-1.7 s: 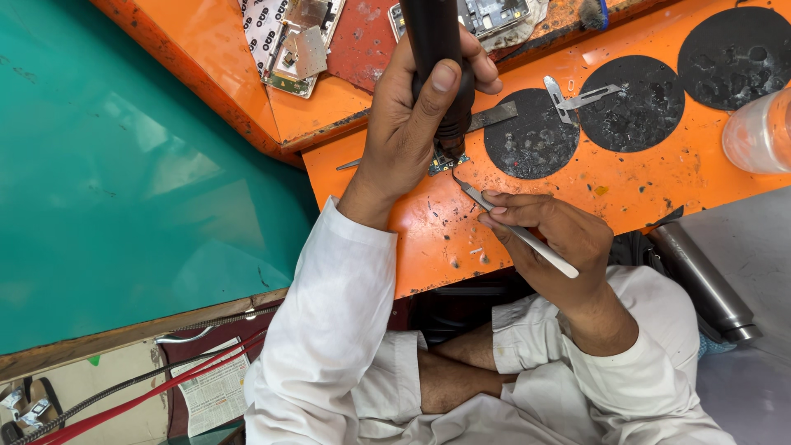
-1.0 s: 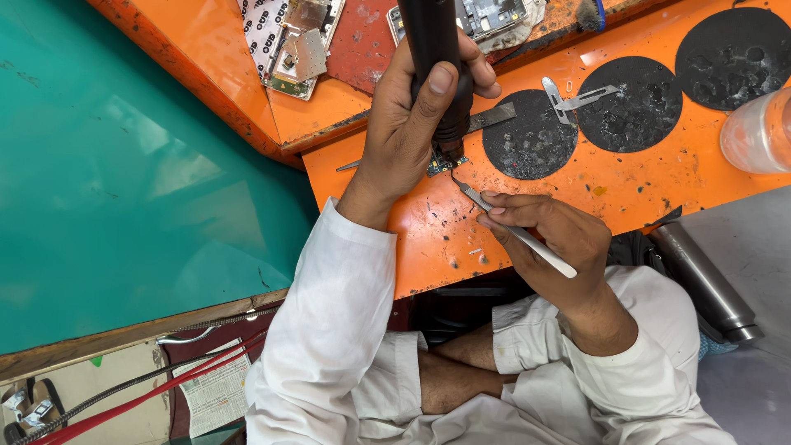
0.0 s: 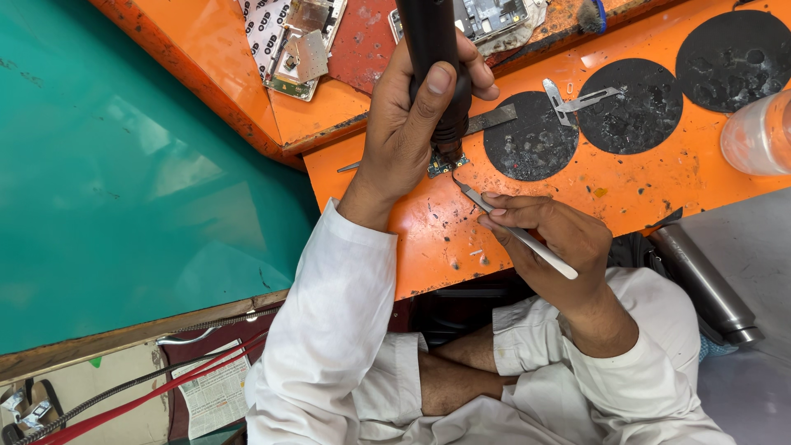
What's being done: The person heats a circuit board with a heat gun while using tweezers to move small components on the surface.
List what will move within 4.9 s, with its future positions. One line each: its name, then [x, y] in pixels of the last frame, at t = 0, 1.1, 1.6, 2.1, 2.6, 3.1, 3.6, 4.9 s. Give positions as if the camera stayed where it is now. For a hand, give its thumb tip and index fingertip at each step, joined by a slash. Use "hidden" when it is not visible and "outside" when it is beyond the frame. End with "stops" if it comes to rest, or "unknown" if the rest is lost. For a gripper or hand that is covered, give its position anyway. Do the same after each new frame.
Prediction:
black heat gun: [438, 74] [527, 54] [415, 62] [404, 65] [407, 68] stops
curved metal tweezers: [515, 230] [558, 241] [501, 227] stops
left hand: [437, 78]/[466, 62] [525, 73]/[554, 66] [414, 67]/[452, 55] [402, 70]/[440, 56] [404, 69]/[441, 55] stops
right hand: [484, 219]/[500, 211] [530, 223]/[548, 226] [474, 216]/[493, 214] [469, 213]/[485, 212] stops

